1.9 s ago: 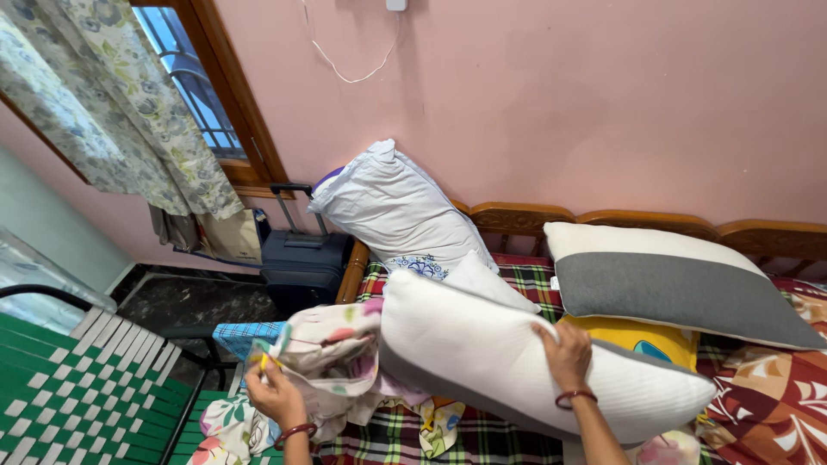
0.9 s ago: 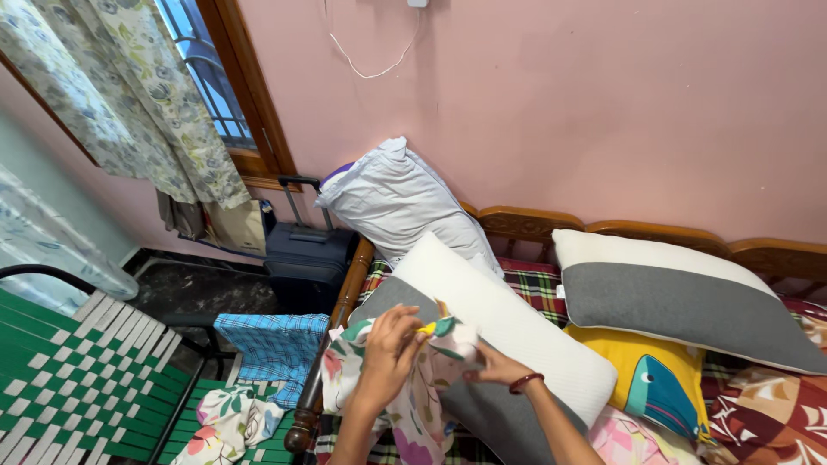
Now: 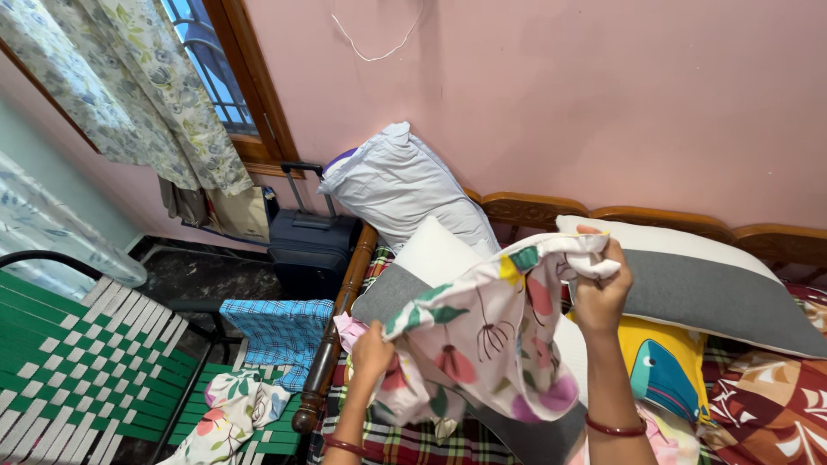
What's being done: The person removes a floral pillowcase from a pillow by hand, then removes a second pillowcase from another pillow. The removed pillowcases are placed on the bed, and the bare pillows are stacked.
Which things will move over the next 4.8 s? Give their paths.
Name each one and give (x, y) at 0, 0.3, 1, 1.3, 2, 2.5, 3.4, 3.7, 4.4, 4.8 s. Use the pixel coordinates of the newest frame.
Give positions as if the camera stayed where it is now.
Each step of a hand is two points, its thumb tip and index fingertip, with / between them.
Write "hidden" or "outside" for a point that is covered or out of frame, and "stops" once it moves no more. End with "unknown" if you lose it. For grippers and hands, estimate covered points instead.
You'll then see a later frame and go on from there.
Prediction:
white floral pillowcase: (481, 342) (420, 327) (378, 381) (263, 377) (228, 409) (254, 404) stops
grey and white pillow: (446, 287) (446, 287) (446, 287) (446, 287) (446, 287) (446, 287) (502, 338) (502, 327) (694, 215) (695, 237)
left hand: (386, 339)/(386, 333) (404, 311)/(411, 300) (344, 355)/(344, 323) (244, 361)/(224, 345) (259, 372)/(256, 381) (359, 349)/(362, 349) (416, 374)/(409, 380) (412, 366)/(410, 383) (512, 309)/(530, 310) (463, 336)/(478, 339)
right hand: (572, 258)/(577, 233) (466, 320)/(465, 280) (393, 335)/(393, 298) (406, 328)/(410, 300) (457, 357)/(454, 351) (576, 407)/(574, 401) (579, 380)/(593, 409) (571, 350)/(579, 357) (819, 247)/outside (703, 276)/(733, 260)

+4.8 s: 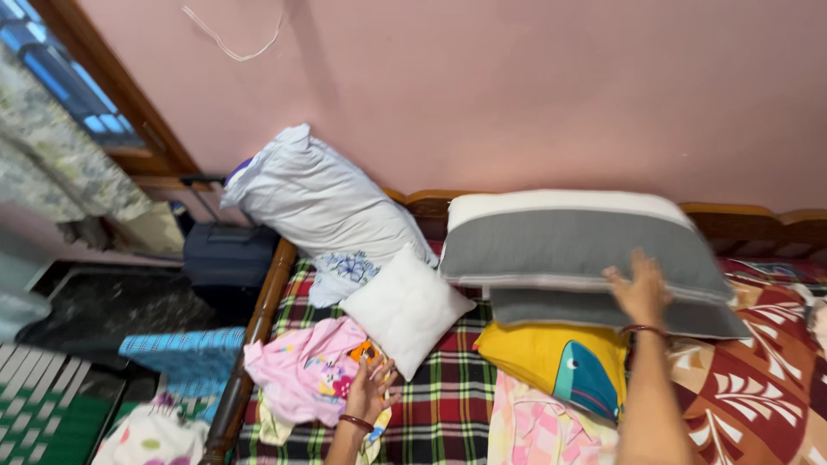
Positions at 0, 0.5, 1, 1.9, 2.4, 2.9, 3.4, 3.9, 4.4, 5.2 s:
grey and white pillow: (579, 243) (542, 250) stops
small white cushion: (406, 310) (406, 310) (406, 310) (352, 204) (620, 195) (622, 208) stops
white pillow with purple stripe: (238, 171) (238, 171) (238, 171) (238, 171) (238, 171) (238, 171) (238, 171) (266, 178) (292, 229) (273, 345)
pale blue embroidered pillowcase: (326, 213) (326, 213) (326, 213) (326, 213) (326, 213) (326, 213) (334, 212) (343, 229) (361, 247) (313, 372)
left hand: (361, 355)/(384, 352) (300, 398)/(326, 388) (265, 419)/(295, 414) (260, 364)/(287, 358) (298, 344)/(323, 342) (291, 265)/(296, 269) (307, 158)/(267, 133) (311, 188)/(304, 181) (361, 282)/(361, 273) (413, 443)/(408, 437)
right hand: (607, 271)/(637, 252) (472, 352)/(492, 342) (400, 345)/(416, 362) (420, 251)/(423, 252) (593, 210)/(601, 222) (548, 265)/(545, 275) (494, 292)/(500, 290) (475, 285)/(476, 282) (356, 309)/(394, 272) (401, 389)/(404, 378)

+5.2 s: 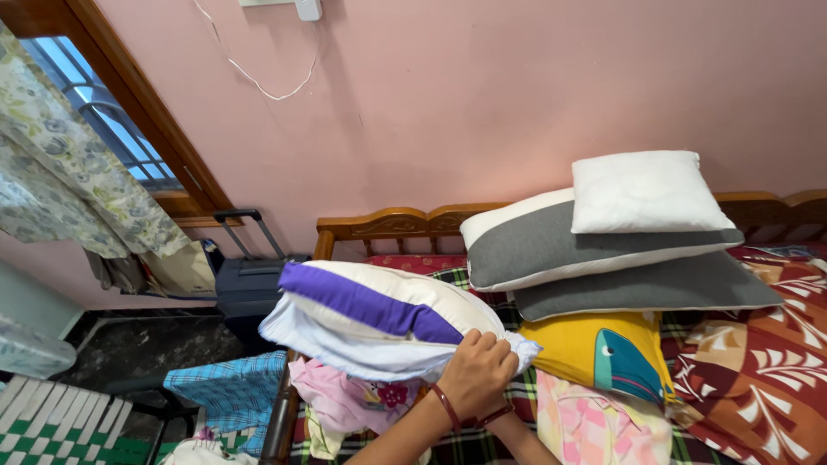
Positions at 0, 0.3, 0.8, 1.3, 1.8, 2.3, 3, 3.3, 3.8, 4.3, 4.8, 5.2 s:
white pillow with purple stripe: (381, 307) (389, 291) (379, 300) (366, 301) (375, 299) (368, 297) (353, 303) (355, 299) (352, 298) (381, 306) (424, 310) (457, 322)
pale blue embroidered pillowcase: (388, 355) (389, 343) (361, 359) (338, 364) (350, 355) (357, 352) (422, 324) (428, 324) (425, 321) (430, 330) (402, 364) (407, 369)
left hand: (509, 371)/(504, 368) (486, 360)/(486, 351) (471, 379)/(474, 363) (442, 391)/(443, 368) (430, 387)/(430, 381) (405, 339)/(410, 371) (423, 352)/(415, 330) (410, 340)/(406, 335) (409, 335)/(403, 331) (428, 345)/(429, 334) (345, 302)/(318, 286) (386, 293)/(378, 279)
right hand: (464, 365)/(465, 356) (524, 338)/(518, 326) (442, 329)/(445, 308) (415, 311)/(430, 310) (429, 297)/(440, 296) (446, 330)/(441, 314) (441, 363)/(445, 356) (434, 362)/(442, 359) (446, 372)/(453, 372) (427, 375)/(441, 320) (493, 353)/(495, 316) (460, 367)/(490, 302)

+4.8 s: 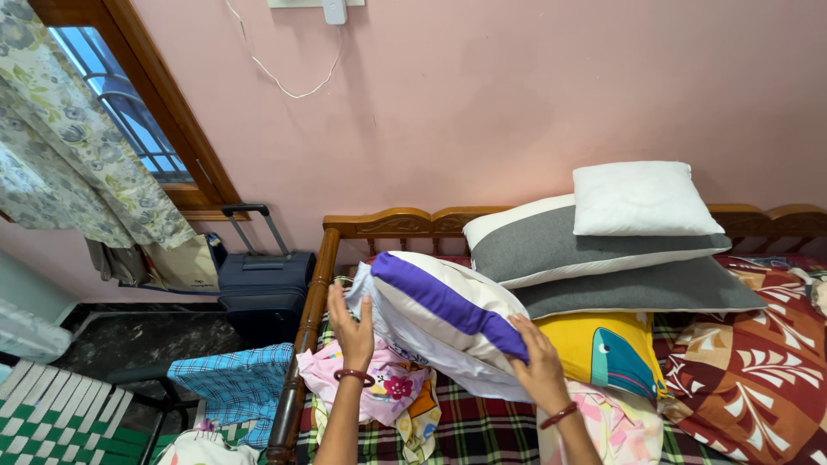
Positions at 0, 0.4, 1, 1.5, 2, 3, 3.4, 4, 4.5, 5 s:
white pillow with purple stripe: (446, 307) (479, 320) (502, 368) (504, 374) (497, 377) (431, 332) (394, 306) (372, 307) (373, 318) (367, 320)
pale blue embroidered pillowcase: (433, 351) (444, 352) (456, 366) (459, 352) (464, 354) (458, 329) (453, 299) (449, 299) (442, 301) (444, 306)
left hand: (368, 297)/(342, 280) (408, 290)/(400, 277) (424, 305)/(414, 300) (420, 311)/(413, 309) (434, 332)/(431, 314) (365, 294)/(359, 286) (454, 370)/(450, 334) (419, 349)/(416, 341) (410, 360)/(408, 354) (404, 357)/(402, 352)
right hand: (510, 354)/(513, 317) (478, 365)/(510, 303) (463, 351)/(455, 330) (479, 372)/(471, 351) (459, 371)/(463, 342) (487, 383)/(501, 340) (450, 366)/(461, 323) (438, 364)/(444, 317) (461, 360)/(458, 322) (440, 365)/(451, 344)

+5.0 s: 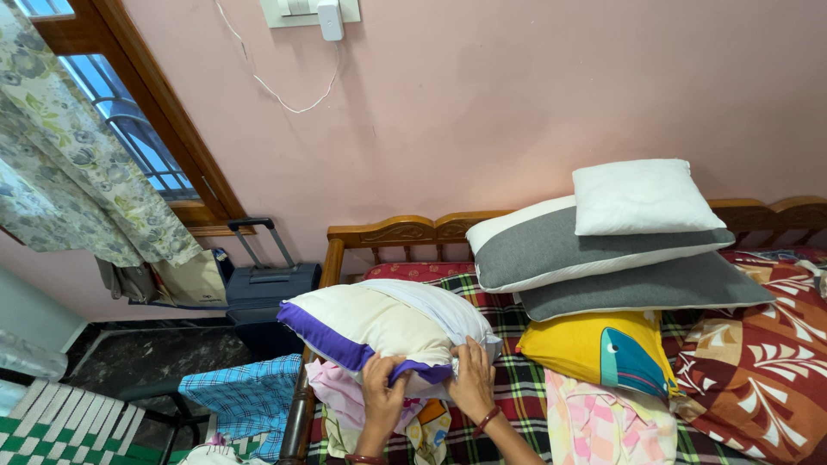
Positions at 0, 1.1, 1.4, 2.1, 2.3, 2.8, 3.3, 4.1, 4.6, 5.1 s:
white pillow with purple stripe: (368, 332) (392, 396) (412, 404) (463, 411) (482, 421) (503, 413) (420, 397) (358, 404) (348, 420) (348, 422)
pale blue embroidered pillowcase: (446, 314) (423, 330) (431, 334) (436, 338) (448, 334) (486, 326) (469, 305) (489, 390) (483, 395) (476, 404)
left hand: (408, 368)/(405, 363) (327, 364)/(286, 372) (361, 380)/(344, 368) (446, 453)/(451, 422) outside/(491, 433) (499, 463)/(516, 450) (374, 385)/(371, 379) (406, 435)/(390, 379) (399, 417)/(386, 398) (393, 424)/(382, 401)
right hand: (444, 375)/(454, 353) (468, 372)/(478, 362) (430, 363)/(443, 336) (484, 356)/(480, 338) (486, 353)/(469, 319) (529, 335)/(521, 322) (483, 315)/(473, 307) (418, 418)/(412, 393) (410, 386)/(412, 367) (459, 367)/(459, 357)

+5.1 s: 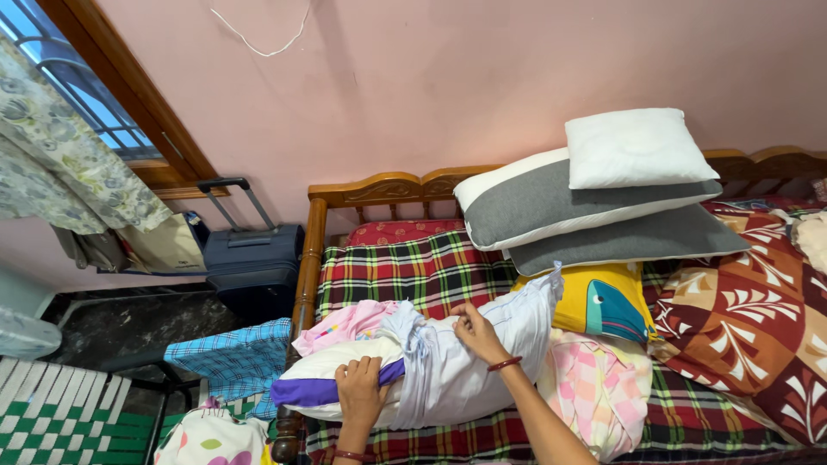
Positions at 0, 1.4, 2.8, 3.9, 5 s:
white pillow with purple stripe: (346, 381) (347, 381) (355, 379) (352, 380) (362, 387)
pale blue embroidered pillowcase: (472, 359) (471, 358) (480, 352) (475, 359) (494, 359)
left hand: (392, 381)/(380, 360) (395, 380)/(380, 360) (387, 378)/(382, 367) (376, 379)/(373, 361) (404, 367)/(349, 383)
right hand: (454, 325)/(455, 315) (454, 331)/(459, 313) (436, 341)/(435, 324) (535, 323)/(542, 319) (549, 339)/(555, 310)

